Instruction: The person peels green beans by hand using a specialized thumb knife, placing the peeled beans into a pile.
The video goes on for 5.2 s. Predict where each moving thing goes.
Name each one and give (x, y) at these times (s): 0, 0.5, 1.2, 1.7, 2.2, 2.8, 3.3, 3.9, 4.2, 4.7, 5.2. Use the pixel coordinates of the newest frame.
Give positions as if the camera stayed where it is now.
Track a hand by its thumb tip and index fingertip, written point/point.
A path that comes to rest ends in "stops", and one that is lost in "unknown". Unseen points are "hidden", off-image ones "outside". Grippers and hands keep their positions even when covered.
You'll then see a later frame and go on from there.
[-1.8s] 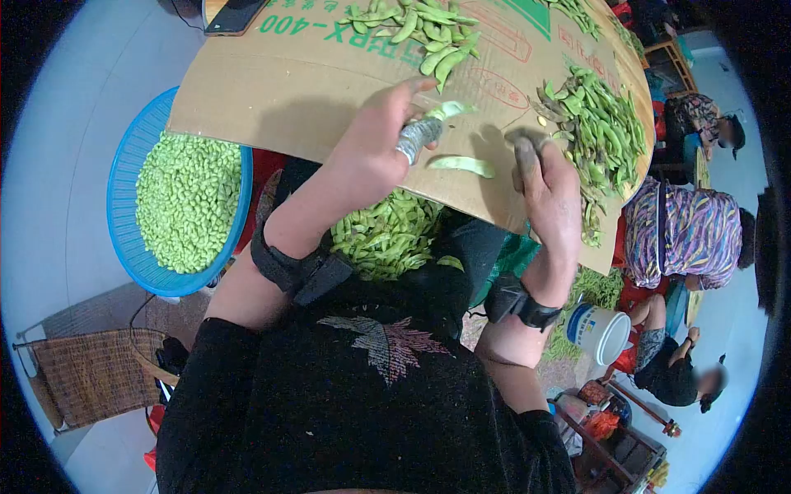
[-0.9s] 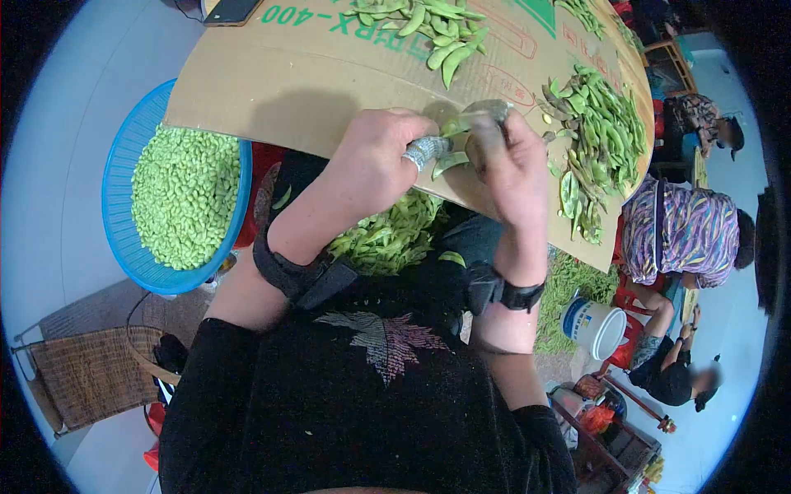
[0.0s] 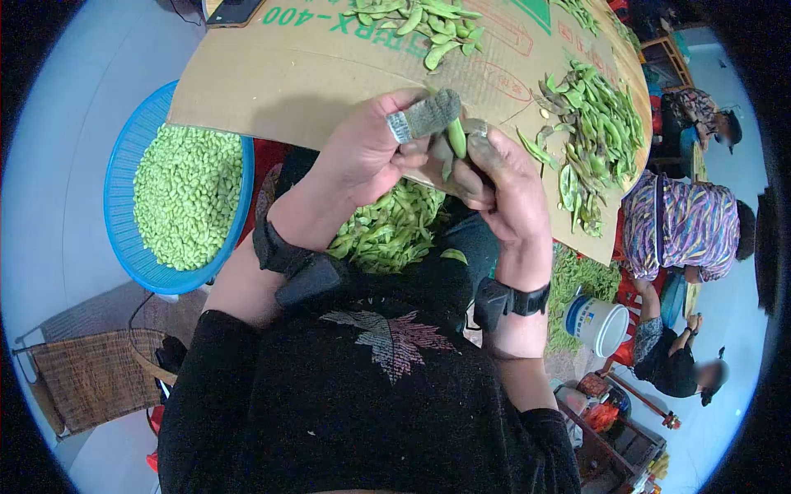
green bean pod: (456, 133) (438, 127) (453, 98) (469, 160) (461, 229) hidden hidden hidden hidden hidden hidden
green bean pod: (440, 53) (440, 53) (440, 53) (440, 53) (440, 53) (453, 75) (446, 121) (446, 103) (460, 104) (464, 166) (485, 149)
handful of shelled beans: hidden (400, 124) hidden hidden hidden hidden hidden (423, 112) (426, 118) (432, 129) (435, 124)
left hand: (425, 105)/(454, 104) (439, 125)/(448, 117) (443, 120)/(447, 85) (461, 171)/(493, 136) (394, 105)/(405, 88) (420, 97)/(437, 91) (441, 111)/(450, 105) (461, 122)/(456, 105) (451, 121)/(462, 89) (470, 145)/(489, 88) (469, 149)/(494, 115)
right hand: (473, 140)/(449, 141) (460, 141)/(441, 153) (494, 115)/(478, 115) (482, 128)/(476, 112) (467, 149)/(442, 144) (469, 99)/(471, 95) (482, 140)/(451, 142) (471, 139)/(467, 144) (475, 129)/(461, 135) (489, 119)/(481, 103) (495, 120)/(496, 102)

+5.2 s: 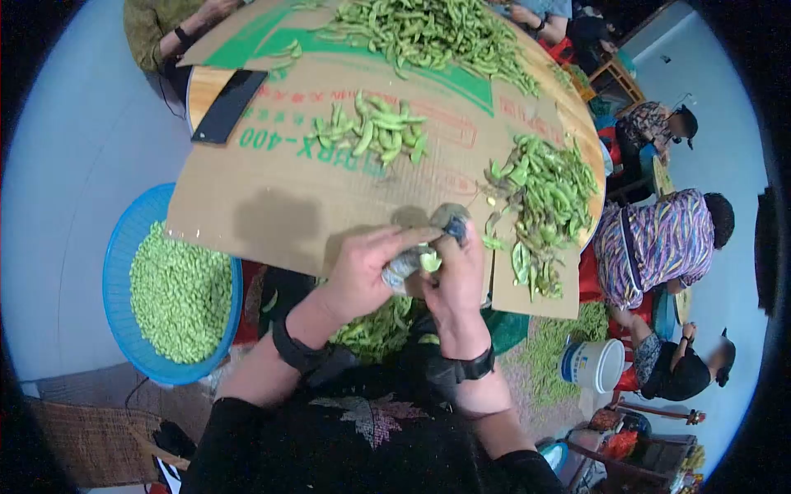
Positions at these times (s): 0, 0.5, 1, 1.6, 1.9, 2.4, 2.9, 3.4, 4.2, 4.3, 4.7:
green bean pod: (429, 261) (430, 236) (399, 265) hidden hidden hidden hidden hidden hidden hidden hidden
green bean pod: hidden hidden (412, 151) (419, 150) (408, 194) (403, 230) (399, 234) (388, 237) (412, 260) (402, 243) (403, 251)
handful of shelled beans: (387, 244) (389, 238) (364, 236) (328, 233) (343, 233) (369, 232) (387, 241) (384, 244) (378, 247) (377, 245) (374, 238)
left hand: (416, 262)/(432, 231) (406, 251)/(407, 231) (387, 249)/(392, 230) (334, 206)/(350, 205) (390, 215)/(400, 198) (392, 233)/(398, 219) (412, 248)/(415, 237) (382, 252)/(396, 228) (392, 254)/(404, 236) (398, 246)/(405, 234) (399, 249)/(407, 235)
right hand: (437, 230)/(437, 215) (445, 212)/(448, 203) (413, 225)/(415, 211) (420, 159)/(433, 156) (426, 208)/(424, 213) (422, 245)/(412, 256) (420, 250)/(412, 254) (416, 257)/(402, 265) (440, 230)/(432, 234) (439, 235)/(420, 242) (424, 252)/(409, 264)

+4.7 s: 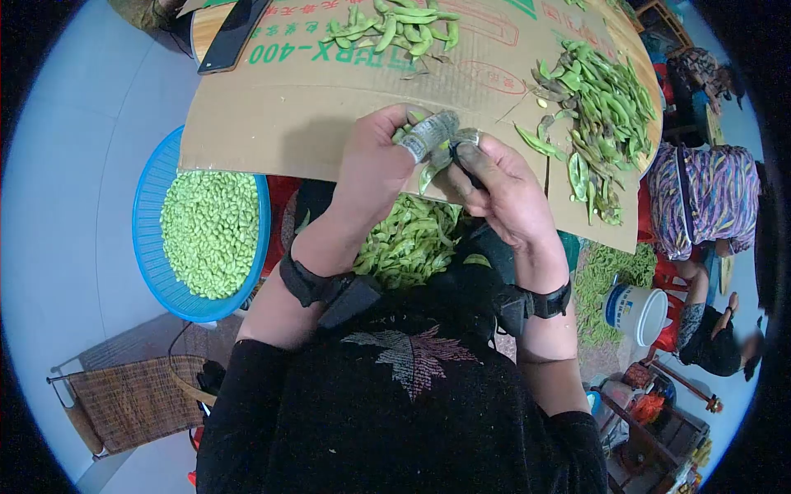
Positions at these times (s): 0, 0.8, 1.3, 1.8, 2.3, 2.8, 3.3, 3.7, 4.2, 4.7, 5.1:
green bean pod: (438, 143) (431, 121) (449, 215) hidden hidden hidden hidden hidden hidden hidden hidden
green bean pod: hidden hidden (433, 42) (472, 123) (453, 122) (466, 143) (456, 104) (458, 113) (441, 95) (429, 91) (457, 113)
handful of shelled beans: (402, 132) (406, 162) (408, 179) (415, 165) (421, 150) (427, 136) (435, 112) (424, 105) (420, 113) (416, 120) (416, 123)
left hand: (433, 143)/(443, 128) (416, 136)/(423, 108) (445, 183)/(457, 176) (454, 168)/(490, 133) (450, 134)/(457, 122) (458, 142)/(465, 132) (466, 123)/(462, 110) (448, 113)/(455, 93) (433, 97)/(444, 80) (416, 86)/(424, 77) (452, 116)/(453, 72)
right hand: (464, 146)/(447, 161) (454, 126)/(448, 147) (453, 56)/(460, 43) (489, 125)/(483, 136) (473, 155)/(462, 153) (488, 157)/(471, 161) (485, 143)/(489, 144) (485, 116)/(468, 125) (443, 131)/(446, 126) (436, 120)/(450, 118) (473, 96)/(465, 96)

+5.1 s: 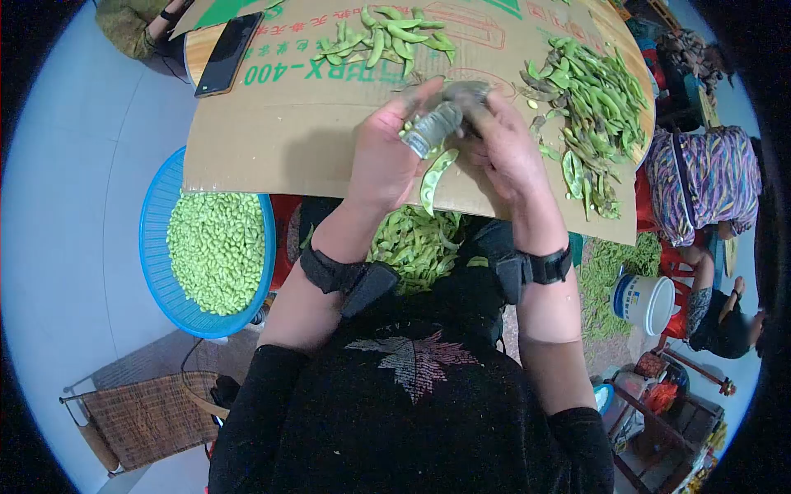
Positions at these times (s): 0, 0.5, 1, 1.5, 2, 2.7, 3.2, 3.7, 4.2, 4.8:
small green bean pod: (437, 80) (437, 80) (437, 80) (433, 82) (419, 142) (422, 146) (434, 146) (418, 170) hidden hidden
green bean pod: hidden hidden hidden hidden hidden hidden (425, 43) (430, 42) (434, 126) (423, 166)
left hand: (442, 127)/(441, 83) (450, 161)/(458, 108) (430, 158)/(433, 131) (182, 222)/(171, 211) (392, 147)/(402, 123) (406, 137)/(402, 118) (417, 145)/(419, 120) (403, 165)/(430, 137) (431, 157)/(448, 117) (423, 163)/(424, 138)
right hand: (462, 105)/(454, 106) (460, 117)/(457, 99) (480, 97)/(485, 99) (444, 89)/(449, 78) (430, 129)/(413, 138) (437, 145)/(422, 160) (431, 148)/(425, 159) (442, 43)/(450, 36) (459, 124)/(448, 126) (443, 158)/(433, 174)

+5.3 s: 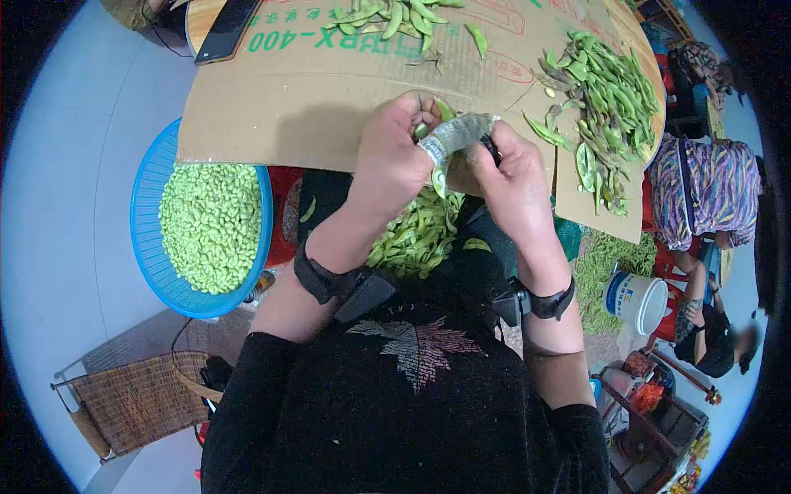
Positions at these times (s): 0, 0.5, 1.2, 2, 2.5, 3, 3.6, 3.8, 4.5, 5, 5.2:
green bean pod: (444, 119) (436, 206) hidden hidden hidden hidden hidden hidden hidden hidden hidden
green bean pod: hidden (421, 58) (449, 101) (450, 132) (470, 117) (471, 145) hidden hidden hidden hidden hidden
green bean pod: hidden hidden hidden hidden hidden hidden (462, 91) (475, 90) (461, 116) (424, 103) (411, 122)
left hand: (446, 137)/(452, 117) (429, 190)/(449, 183) (434, 139)/(456, 92) (440, 127)/(451, 109) (460, 144)/(463, 105) (454, 142)/(467, 104) (419, 131)/(429, 112) (456, 136)/(462, 98) (452, 129)/(461, 108) (426, 138)/(435, 117) (410, 145)/(418, 121)
right hand: (474, 140)/(472, 148) (447, 123)/(442, 105) (462, 109)/(456, 108) (473, 137)/(461, 152) (493, 138)/(478, 149) (486, 124)/(480, 129) (478, 111)/(488, 107) (492, 99)/(483, 110) (481, 138)/(470, 153) (460, 132)/(446, 150) (434, 63)/(456, 65)

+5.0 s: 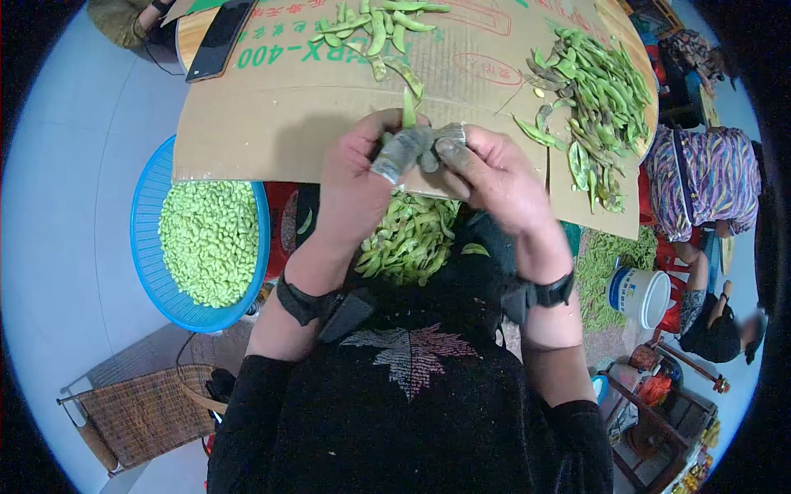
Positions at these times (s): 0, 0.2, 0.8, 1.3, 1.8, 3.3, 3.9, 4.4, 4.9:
green bean pod: (409, 114) (398, 133) (400, 162) hidden hidden hidden hidden hidden hidden
thin blemished bean pod: (409, 79) (409, 79) (409, 79) (406, 83) (417, 101) (445, 112) (450, 119) (443, 124) (369, 82)
handful of shelled beans: hidden hidden hidden (341, 141) hidden (412, 132) hidden hidden hidden
left hand: (414, 148)/(421, 127) (397, 156)/(404, 132) (389, 166)/(386, 125) (368, 138)/(375, 107) (424, 134)/(428, 113) (445, 138)/(455, 109) (436, 144)/(455, 113) (435, 155)/(451, 110) (166, 198)/(166, 178)
right hand: (446, 141)/(433, 159) (418, 72)/(441, 71) (396, 141)/(399, 137) (426, 93)/(441, 85) (487, 101)/(469, 112) (487, 120)/(476, 121) (462, 129)/(464, 118) (461, 121)/(455, 126) (394, 83)/(394, 71)

